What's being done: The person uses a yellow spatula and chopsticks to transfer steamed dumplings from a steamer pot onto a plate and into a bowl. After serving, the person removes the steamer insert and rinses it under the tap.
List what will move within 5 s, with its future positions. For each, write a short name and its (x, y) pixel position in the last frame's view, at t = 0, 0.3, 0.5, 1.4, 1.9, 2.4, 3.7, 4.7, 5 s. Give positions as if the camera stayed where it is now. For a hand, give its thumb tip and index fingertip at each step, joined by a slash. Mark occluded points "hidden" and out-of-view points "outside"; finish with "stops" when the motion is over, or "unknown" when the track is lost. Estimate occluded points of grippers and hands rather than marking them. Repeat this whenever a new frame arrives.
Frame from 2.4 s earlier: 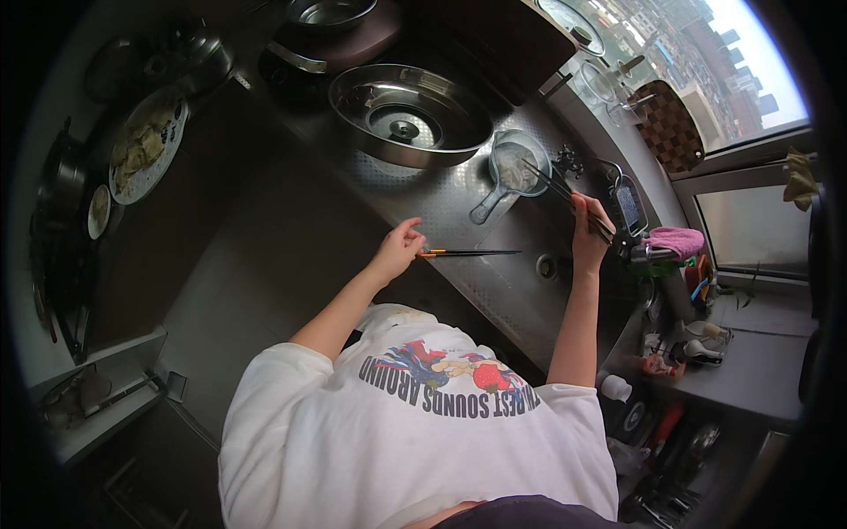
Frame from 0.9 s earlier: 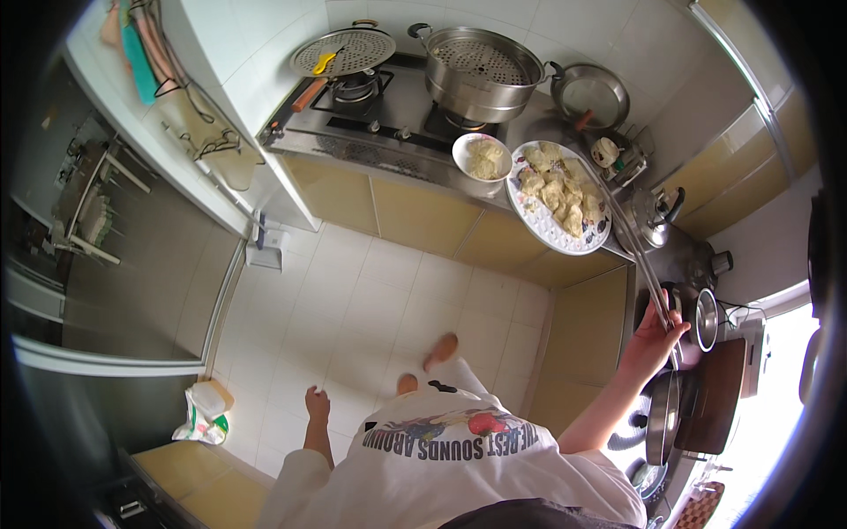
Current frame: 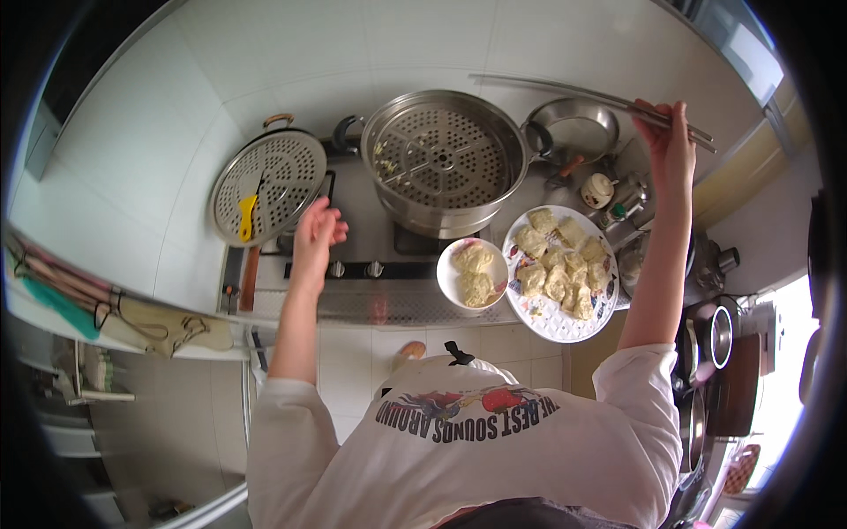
steel steamer pot with black handles: (443, 161) (442, 160) (445, 163) (516, 289) outside outside (637, 519) outside outside
perforated steel steamer insert: (443, 159) (442, 160) (444, 162) (508, 275) outside outside (642, 520) outside outside
long metal tongs: (602, 101) (609, 86) (624, 126) (623, 438) outside hidden outside outside hidden
left hand: (329, 215)/(328, 202) (335, 136)/(332, 139) (346, 134)/(343, 140) (357, 122)/(371, 119) outside outside (681, 501)/(681, 497) (655, 522)/(650, 517) (649, 522)/(643, 518)
right hand: (680, 107)/(661, 111) (607, 90)/(606, 96) (538, 139)/(552, 160) (657, 388)/(657, 393) unknown

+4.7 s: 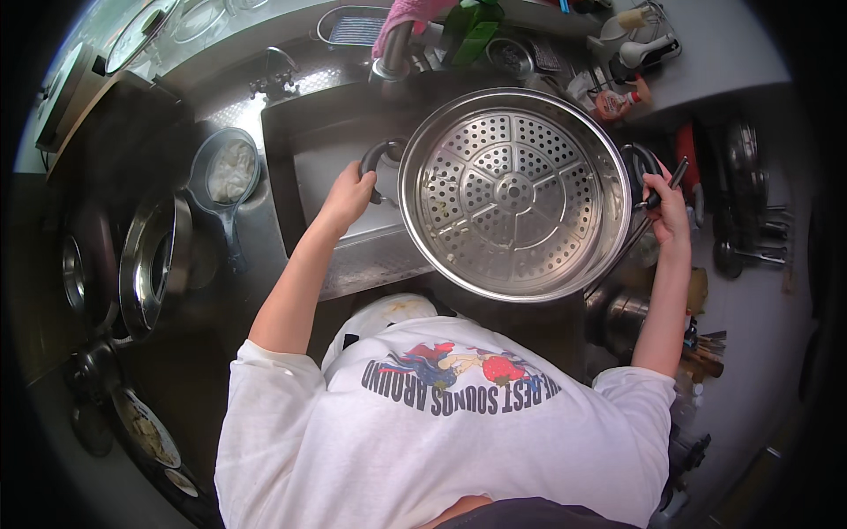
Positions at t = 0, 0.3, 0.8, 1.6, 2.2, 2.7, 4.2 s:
steel steamer pot with black handles: (513, 194) (540, 196) (536, 188) (526, 182) (519, 178) (498, 150) (467, 104)
perforated steel steamer insert: (513, 192) (540, 192) (536, 185) (526, 180) (522, 170) (509, 149) (466, 157)
long metal tongs: (638, 227) (655, 240) (651, 243) (647, 230) (644, 227) (610, 186) (514, 98)
left hand: (371, 174)/(367, 178) (402, 165)/(397, 171) (354, 139)/(349, 131) (417, 81)/(414, 73) (416, 101)/(415, 92) (503, 168)/(504, 134) (534, 152)/(514, 117)
right hand: (647, 174)/(646, 156) (670, 181)/(671, 157) (668, 163)/(670, 141) (663, 159)/(668, 138) (657, 157)/(665, 140) (612, 106)/(632, 90) (485, 106)/(500, 49)

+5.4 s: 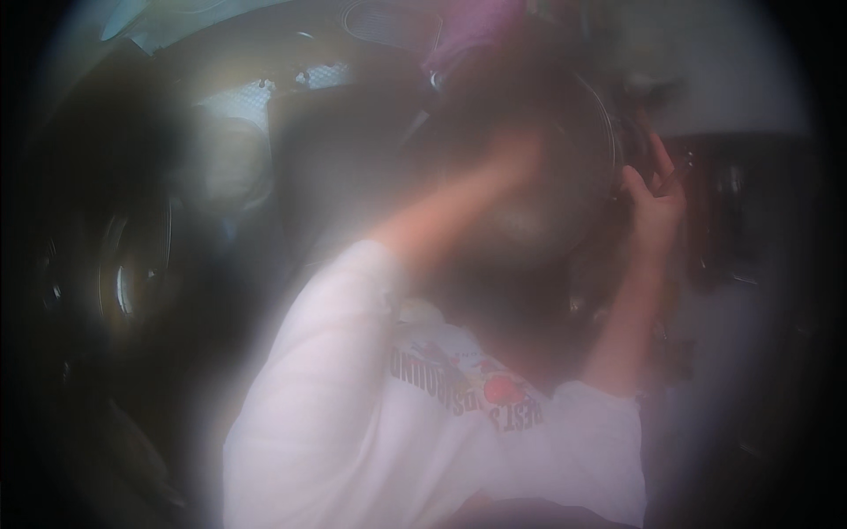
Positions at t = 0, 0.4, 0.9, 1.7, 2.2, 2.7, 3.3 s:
steel steamer pot with black handles: (516, 169) (519, 188) (508, 175) (436, 192) (453, 208) (450, 206) (434, 197)
perforated steel steamer insert: (513, 179) (518, 185) (506, 170) (430, 183) (448, 197) (437, 197) (427, 188)
long metal tongs: hidden (675, 193) (632, 231) (573, 276) (587, 277) (587, 254) (579, 225)
left hand: (540, 154)/(540, 138) (397, 171)/(392, 164) (370, 157)/(372, 160) (300, 122)/(302, 119) (305, 148)/(302, 136) (281, 157)/(278, 137) (248, 176)/(225, 148)
right hand: (627, 169)/(653, 134) (644, 166)/(658, 143) (652, 167)/(664, 135) (578, 230)/(585, 208) (584, 244)/(587, 218) (576, 240)/(574, 224) (563, 213)/(561, 202)

